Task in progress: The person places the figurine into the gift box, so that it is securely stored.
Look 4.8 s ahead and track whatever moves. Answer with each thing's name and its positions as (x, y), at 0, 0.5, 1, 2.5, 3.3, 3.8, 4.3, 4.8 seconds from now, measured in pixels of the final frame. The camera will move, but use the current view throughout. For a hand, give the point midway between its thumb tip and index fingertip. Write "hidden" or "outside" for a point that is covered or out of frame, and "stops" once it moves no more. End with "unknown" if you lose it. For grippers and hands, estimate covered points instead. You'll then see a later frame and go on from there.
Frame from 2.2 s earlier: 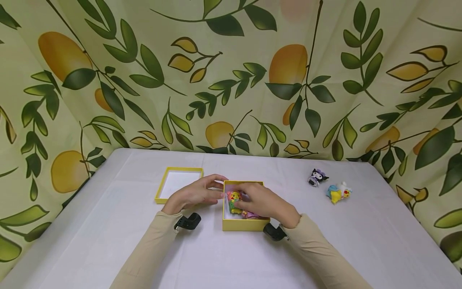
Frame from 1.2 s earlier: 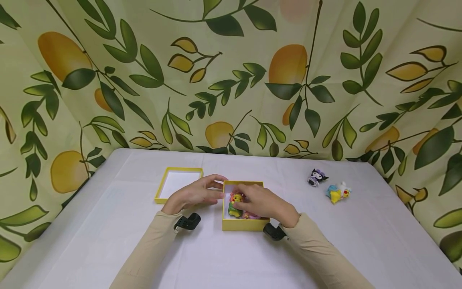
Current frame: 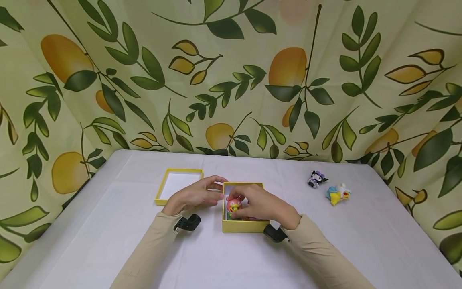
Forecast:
right hand: (232, 211) (233, 213) (233, 214) (231, 214) (231, 215) (234, 208) (245, 201) (256, 198)

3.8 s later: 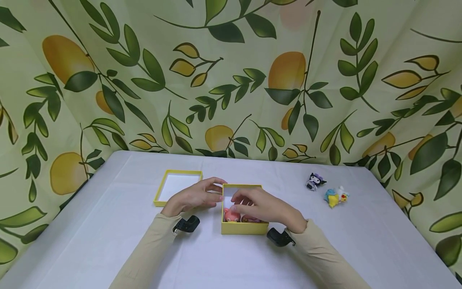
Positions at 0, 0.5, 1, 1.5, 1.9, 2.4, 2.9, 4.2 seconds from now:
right hand: (233, 209) (244, 203) (255, 200) (267, 195) (283, 196) (300, 193) (318, 187) (341, 189)

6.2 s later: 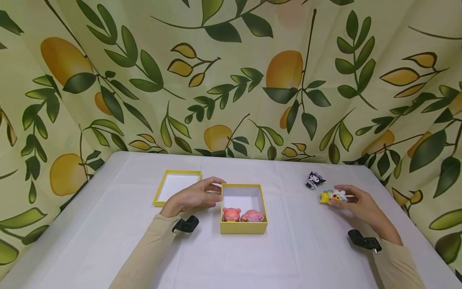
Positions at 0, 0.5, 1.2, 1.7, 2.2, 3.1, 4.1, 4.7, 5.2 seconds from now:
white, blue and yellow figurine: (334, 197) (330, 198) (322, 197) (315, 195) (310, 193) (302, 193) (281, 196) (272, 190) (261, 189)
right hand: (336, 195) (333, 196) (326, 196) (318, 193) (313, 193) (305, 194) (283, 199) (272, 193) (260, 192)

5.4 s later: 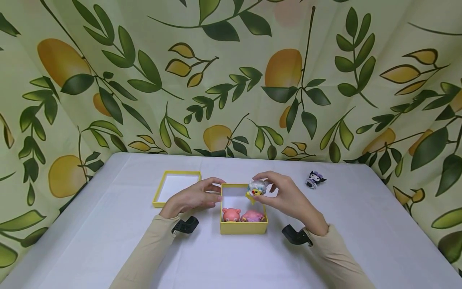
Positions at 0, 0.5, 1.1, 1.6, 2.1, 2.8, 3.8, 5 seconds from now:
white, blue and yellow figurine: (256, 189) (253, 193) (252, 197) stops
right hand: (257, 191) (253, 195) (251, 199) (250, 200) (250, 200) (249, 201) (249, 199) (257, 189)

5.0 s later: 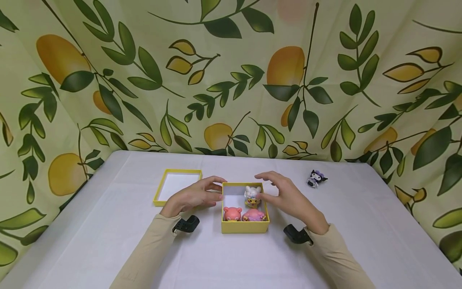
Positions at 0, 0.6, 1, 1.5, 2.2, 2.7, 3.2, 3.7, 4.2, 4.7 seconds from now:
right hand: (259, 188) (269, 182) (282, 175) (298, 169) (315, 167) (322, 170) (322, 175) (319, 178) stops

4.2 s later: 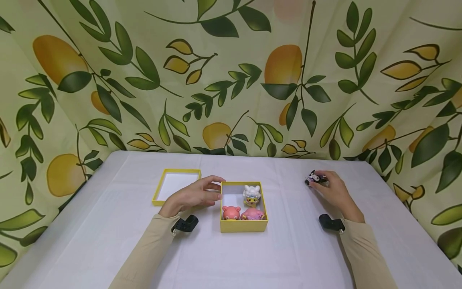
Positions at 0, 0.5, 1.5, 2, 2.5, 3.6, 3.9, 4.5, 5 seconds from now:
black and purple Kuromi figurine: (314, 178) (312, 181) (311, 182) (310, 182) (307, 182) (300, 180) (299, 179) (296, 178) (293, 178)
right hand: (316, 179) (318, 180) (316, 180) (313, 180) (311, 179) (303, 180) (300, 180) (297, 179) (294, 178)

